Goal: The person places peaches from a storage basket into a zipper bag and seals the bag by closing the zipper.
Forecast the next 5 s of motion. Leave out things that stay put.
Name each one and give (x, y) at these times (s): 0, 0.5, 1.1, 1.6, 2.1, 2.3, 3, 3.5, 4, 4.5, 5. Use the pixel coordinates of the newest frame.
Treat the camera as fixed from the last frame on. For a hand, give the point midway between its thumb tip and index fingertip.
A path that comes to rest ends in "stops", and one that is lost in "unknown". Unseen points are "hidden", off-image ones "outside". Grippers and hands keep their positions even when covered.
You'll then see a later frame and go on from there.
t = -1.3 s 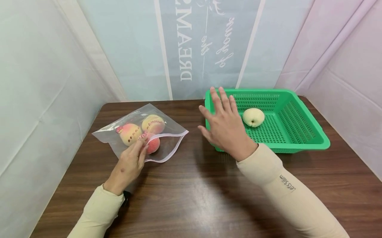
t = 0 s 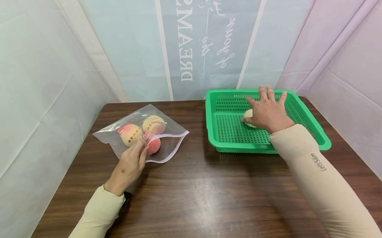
pale yellow peach: (251, 118) (251, 118) (251, 118) (251, 118) (252, 118) (252, 118) (253, 119) (250, 115) (235, 108) (223, 106) (206, 116)
right hand: (249, 109) (259, 111) (260, 118) (262, 116) (261, 117) (262, 118) (260, 118) (259, 113) (242, 108) (231, 106) (213, 115)

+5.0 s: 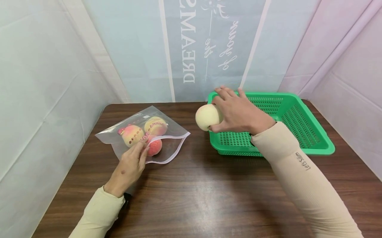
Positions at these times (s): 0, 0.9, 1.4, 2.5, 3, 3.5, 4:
pale yellow peach: (208, 118) (176, 149) (170, 154) (170, 150) (171, 145) (169, 139) (167, 135)
right hand: (215, 117) (183, 149) (177, 155) (176, 150) (179, 149) (181, 146) (180, 143)

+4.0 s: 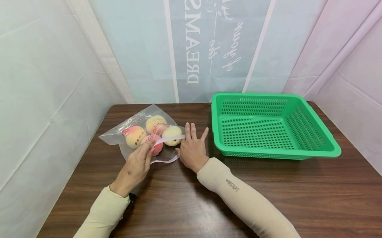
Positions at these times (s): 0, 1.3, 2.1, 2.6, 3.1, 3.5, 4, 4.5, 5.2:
left hand: (155, 150) (156, 149) (159, 156) (155, 169) (141, 177) (137, 180) stops
right hand: (184, 144) (180, 148) (179, 151) (172, 154) (162, 163) (157, 168) (151, 173) (145, 174) (145, 173)

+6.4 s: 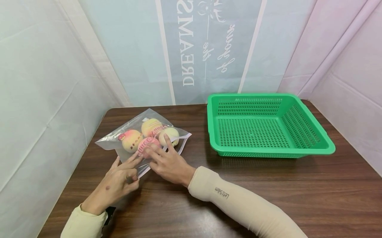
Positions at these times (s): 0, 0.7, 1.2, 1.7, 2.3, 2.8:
right hand: (156, 165) (164, 156) (171, 150) (176, 144) (184, 138) (188, 134)

